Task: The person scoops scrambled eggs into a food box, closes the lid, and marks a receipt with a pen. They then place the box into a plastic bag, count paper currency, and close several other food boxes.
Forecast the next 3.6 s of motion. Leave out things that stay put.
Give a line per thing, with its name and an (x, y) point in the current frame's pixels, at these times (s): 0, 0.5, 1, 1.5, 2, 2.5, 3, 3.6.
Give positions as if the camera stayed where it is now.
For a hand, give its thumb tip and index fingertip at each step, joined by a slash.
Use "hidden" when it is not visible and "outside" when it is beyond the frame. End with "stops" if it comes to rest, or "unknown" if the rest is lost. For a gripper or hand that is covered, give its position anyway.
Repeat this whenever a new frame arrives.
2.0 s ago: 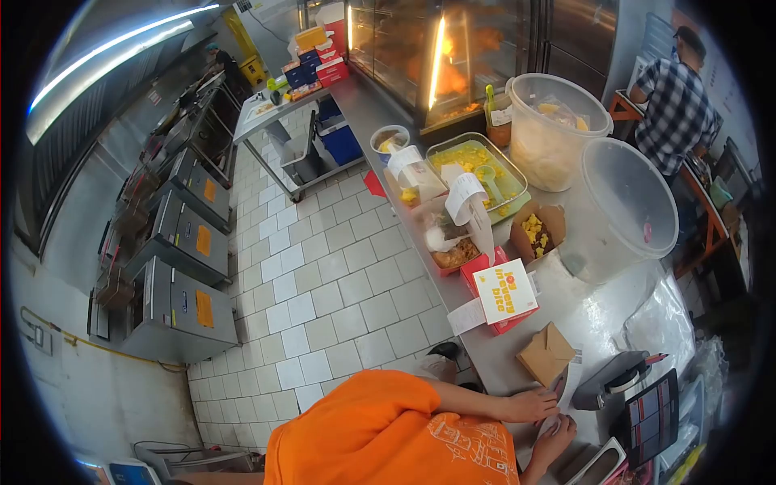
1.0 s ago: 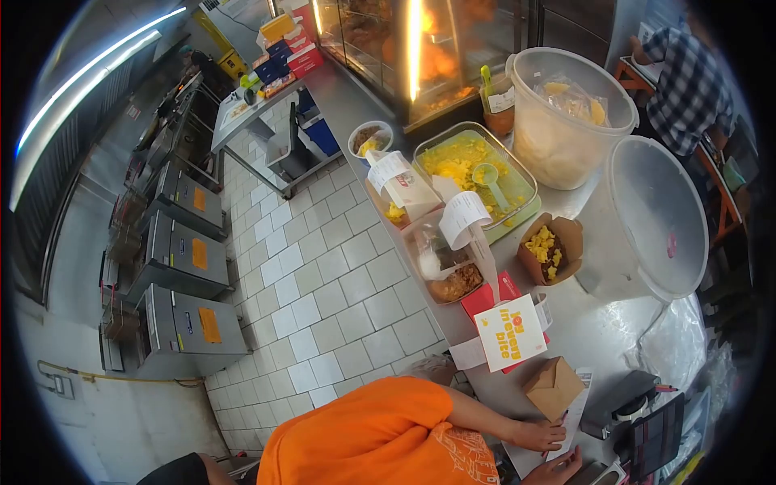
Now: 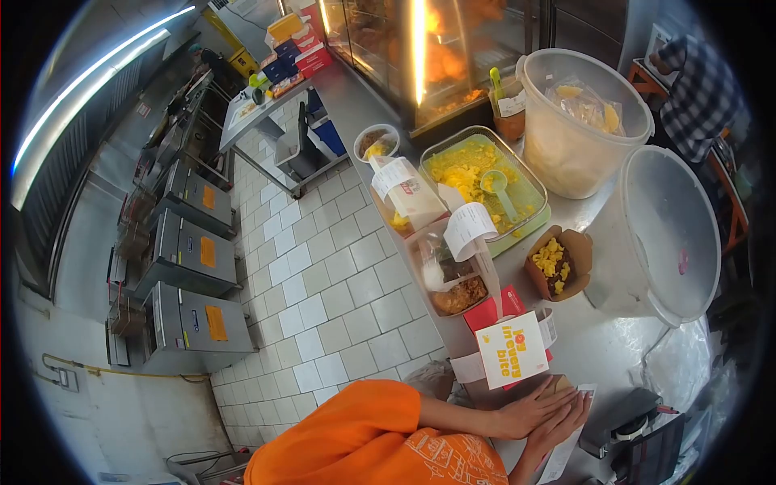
brown paper food box: (557, 390) (558, 391) (556, 396) (559, 410) (550, 411) stops
left hand: (547, 423)/(576, 400) (545, 424)/(574, 403) (544, 420)/(571, 403) (559, 430)/(581, 410) (560, 439)/(578, 419) outside outside outside
right hand: (572, 407)/(583, 396) (572, 407)/(580, 396) (569, 414)/(579, 404) outside outside outside outside outside

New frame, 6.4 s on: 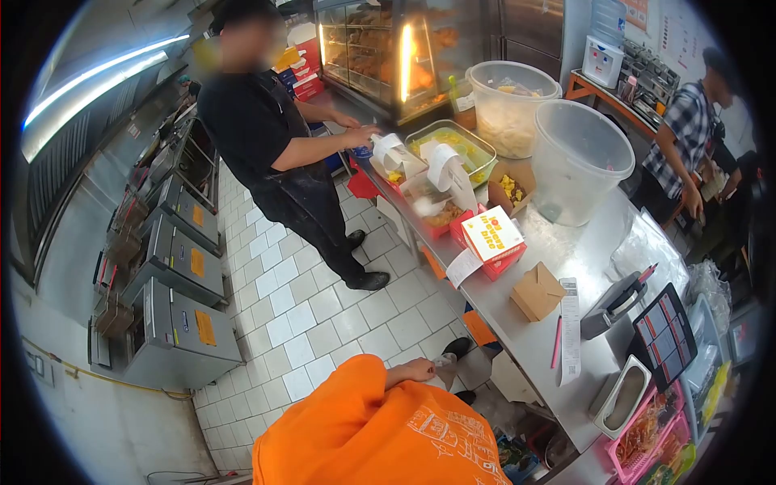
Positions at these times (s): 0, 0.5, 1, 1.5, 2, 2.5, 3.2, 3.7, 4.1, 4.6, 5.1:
large clear plastic bag: hidden hidden hidden hidden hidden hidden hidden hidden hidden (664, 246) (649, 262)
left hand: (435, 378)/(433, 375) (431, 375)/(430, 372) (441, 373)/(441, 370) (501, 345)/(506, 344) (548, 293)/(559, 278) (557, 295)/(563, 272) (533, 481)/(552, 473) (522, 462)/(535, 457) (548, 352)/(557, 343) (570, 303)/(576, 285) (567, 301)/(573, 287)

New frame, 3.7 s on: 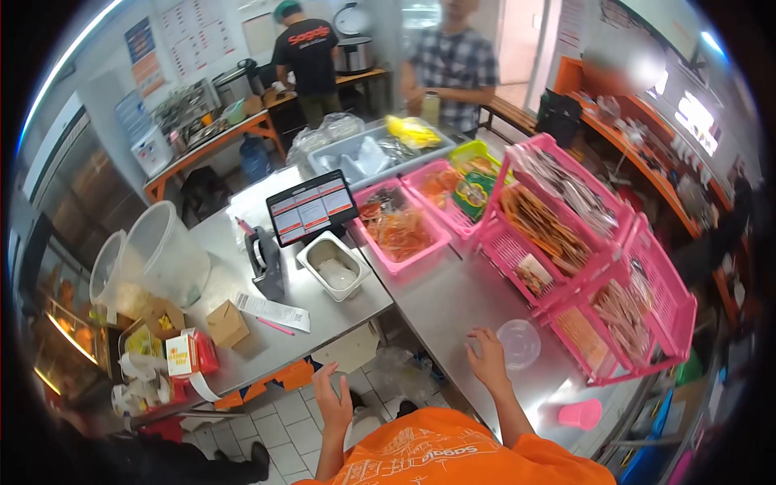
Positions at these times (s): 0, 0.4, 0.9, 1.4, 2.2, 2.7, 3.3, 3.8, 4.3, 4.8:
large clear plastic bag: hidden hidden (235, 202) (258, 213) (189, 148) (261, 359) (262, 442) outside outside outside
left hand: (341, 380)/(336, 369) (243, 348)/(238, 339) (237, 311)/(228, 301) (237, 313)/(231, 304) (232, 308)/(218, 295) (233, 395)/(255, 341) (260, 480)/(261, 472) outside outside outside
right hand: (469, 346)/(473, 336) (372, 244)/(371, 243) (256, 175)/(254, 174) (277, 213)/(276, 210) (227, 101)/(225, 116) (296, 279)/(287, 282) (312, 371)/(297, 373) (223, 469)/(228, 466) outside outside

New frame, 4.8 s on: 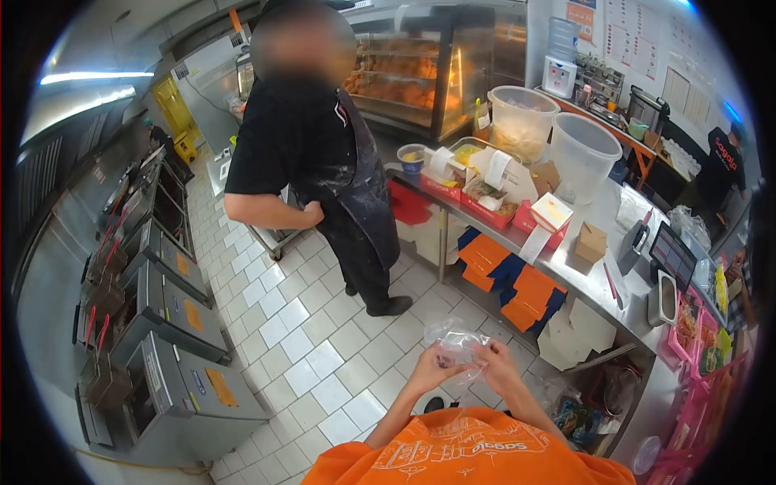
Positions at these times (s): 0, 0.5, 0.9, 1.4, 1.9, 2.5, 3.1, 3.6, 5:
brown paper food box: (590, 242) (590, 242) (590, 242) (590, 242) (590, 242) (590, 242) (590, 242) (590, 242) (641, 214)
large clear plastic bag: (458, 349) (451, 364) (446, 365) (458, 379) (488, 367) (551, 390) (618, 380) (630, 349) (599, 245)
left hand: (461, 358)/(448, 360) (397, 362)/(395, 362) (370, 367)/(369, 368) (433, 361)/(435, 353) (426, 389)/(426, 388) (508, 368)/(506, 361) (577, 364)/(572, 367) (612, 314)/(617, 326) (574, 220)/(579, 224)
right hand: (481, 345)/(480, 350) (499, 362)/(506, 366) (521, 364)/(527, 367) (496, 365)/(499, 363) (533, 397)/(535, 389) (590, 403)/(587, 401) (653, 387)/(648, 392) (624, 369)/(628, 357) (643, 220)/(646, 192)

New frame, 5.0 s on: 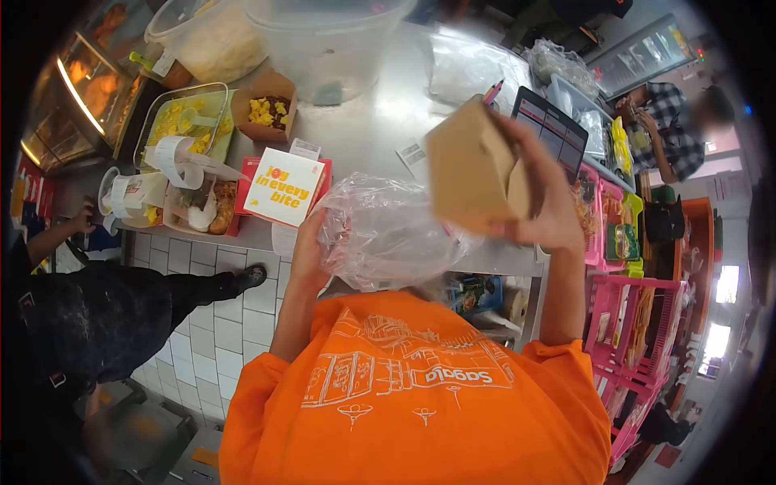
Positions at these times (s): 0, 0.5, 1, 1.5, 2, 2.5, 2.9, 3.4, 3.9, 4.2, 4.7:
brown paper food box: (479, 167) (395, 227) (399, 220) stops
large clear plastic bag: (388, 230) (399, 228) (396, 227) (431, 228) (416, 174) stops
small clear plastic bag: hidden hidden hidden hidden hidden hidden hidden (580, 108) (646, 70) (397, 134) (373, 214)
left hand: (320, 210)/(338, 199) (330, 208)/(351, 213) (326, 231)/(335, 227) (314, 149)/(304, 153) (396, 275)/(393, 268) (465, 297)/(460, 290) (491, 274)/(484, 267) (507, 261)/(500, 256) (360, 185)/(287, 184) (345, 154)/(335, 144) (371, 214)/(374, 194)
right hand: (484, 217)/(493, 122) (407, 251)/(386, 196) (445, 225)/(469, 191) (539, 183)/(540, 178) (458, 245)/(460, 229) (552, 243)/(549, 249) (607, 155)/(606, 154) (587, 101)/(589, 101) (661, 99)/(663, 89) (460, 172)/(433, 169) (357, 250)/(342, 245)

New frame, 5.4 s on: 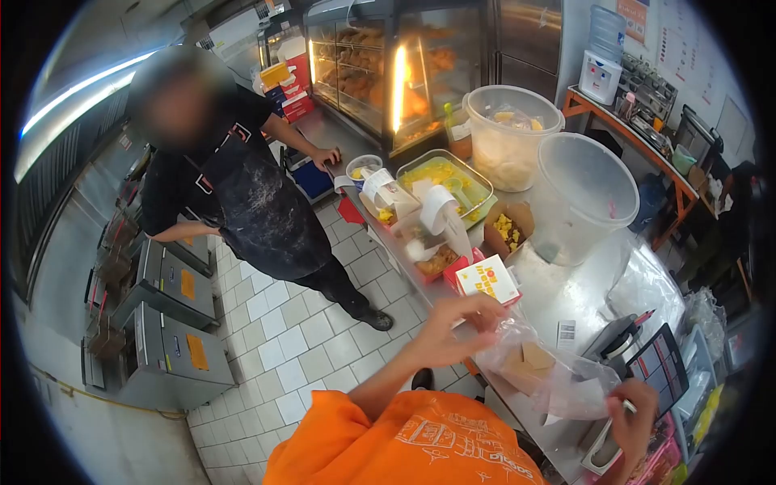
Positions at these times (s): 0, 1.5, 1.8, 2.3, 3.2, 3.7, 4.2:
brown paper food box: (529, 366) hidden hidden (529, 386) (551, 370) (536, 380) (531, 391)
large clear plastic bag: (515, 352) (507, 393) (517, 378) (489, 378) (491, 361) (505, 299) (505, 299)
small clear plastic bag: (580, 388) (551, 393) (553, 381) (538, 381) (564, 361) (519, 384) (532, 385)
left hand: (493, 339)/(499, 311) (525, 379)/(533, 344) (532, 354)/(536, 320) (501, 310)/(506, 283) (527, 354)/(529, 345) (554, 345)/(546, 360) (544, 383)/(557, 367)
right hand: (595, 414)/(610, 399) (511, 386)/(525, 366) (512, 383)/(527, 362) (489, 388)/(495, 366) (557, 386)/(557, 362) (567, 404)/(577, 381) (528, 426)/(554, 408)

